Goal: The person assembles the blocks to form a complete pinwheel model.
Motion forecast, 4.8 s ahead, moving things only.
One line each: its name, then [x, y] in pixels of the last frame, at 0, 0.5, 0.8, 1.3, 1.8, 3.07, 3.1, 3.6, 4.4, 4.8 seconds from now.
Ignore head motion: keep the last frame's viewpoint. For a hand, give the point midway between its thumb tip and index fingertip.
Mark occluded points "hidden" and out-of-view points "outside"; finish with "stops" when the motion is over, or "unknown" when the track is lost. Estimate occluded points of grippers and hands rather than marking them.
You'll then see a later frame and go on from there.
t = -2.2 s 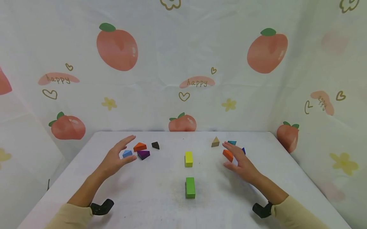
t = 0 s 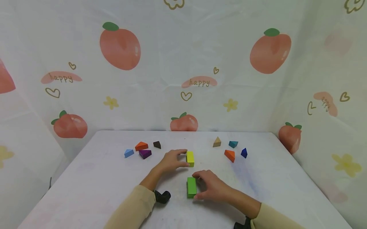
green rectangular block: [192, 188] [191, 187] [192, 185] [194, 176] [194, 175] [190, 177] stops
left hand: [187, 159] [188, 159] [187, 159] [186, 157] [186, 160] [185, 162] [185, 162] [186, 161] [190, 170] [190, 170]
right hand: [190, 188] [190, 188] [191, 186] [192, 178] [193, 175] [190, 177] stops

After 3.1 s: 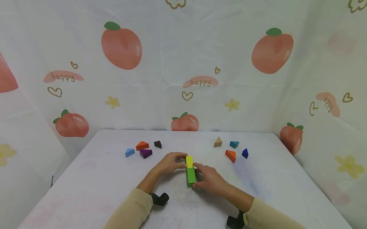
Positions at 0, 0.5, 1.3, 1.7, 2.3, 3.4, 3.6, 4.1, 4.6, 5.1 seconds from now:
teal triangular block: [234, 144] [234, 144] [234, 144] [234, 144] [234, 144] [234, 144] [233, 144] [233, 144] [231, 140] [221, 136]
left hand: [186, 162] [187, 160] [190, 170] stops
right hand: [191, 177] [191, 177] [190, 178] [191, 178] [207, 158] [230, 142] [231, 144] [232, 145] [230, 141] [219, 138]

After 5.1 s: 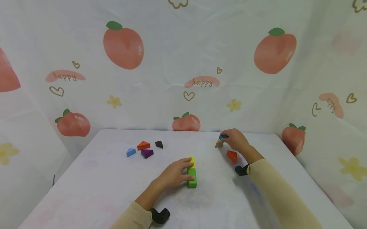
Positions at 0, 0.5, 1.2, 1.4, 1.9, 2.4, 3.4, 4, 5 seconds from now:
teal triangular block: [222, 137] [212, 139] [201, 145] [198, 146] [194, 150] [192, 153] stops
right hand: [221, 139] [209, 141] [198, 147] [194, 149] [190, 152] [191, 152] [188, 155] stops

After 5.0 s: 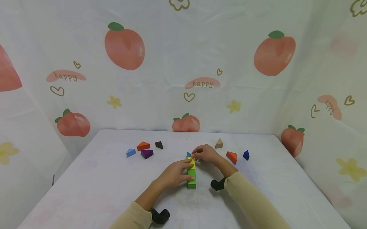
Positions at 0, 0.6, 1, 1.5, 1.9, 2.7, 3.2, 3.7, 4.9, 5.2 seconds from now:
natural wood triangular block: [219, 144] [219, 144] [219, 144] [219, 144] [218, 144] [216, 145] [210, 143] [202, 146] [194, 152] [194, 153]
right hand: [190, 156] [209, 150] [218, 147] [217, 143] [217, 145] [216, 146] [209, 145] [200, 148] [192, 151] [193, 152]

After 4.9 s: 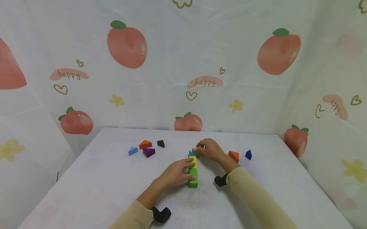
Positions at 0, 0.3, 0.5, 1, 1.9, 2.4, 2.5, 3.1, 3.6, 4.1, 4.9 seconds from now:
dark blue triangular block: [249, 155] [249, 155] [249, 155] [249, 155] [249, 155] [249, 155] [249, 155] [249, 155] [249, 155] [249, 156] [243, 147]
right hand: [194, 150] [195, 151] [194, 151] [194, 152] [194, 150] [206, 144] [210, 143] [235, 142] [244, 152] [246, 156] [238, 147]

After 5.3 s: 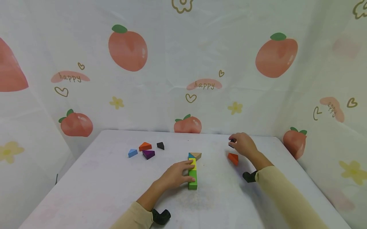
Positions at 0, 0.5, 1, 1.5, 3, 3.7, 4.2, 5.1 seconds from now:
dark blue triangular block: [233, 141] [223, 138] [213, 142] [205, 143] [197, 149] [193, 150] stops
right hand: [228, 144] [218, 142] [209, 143] [203, 145] [197, 146] [193, 148] [193, 148] [199, 144]

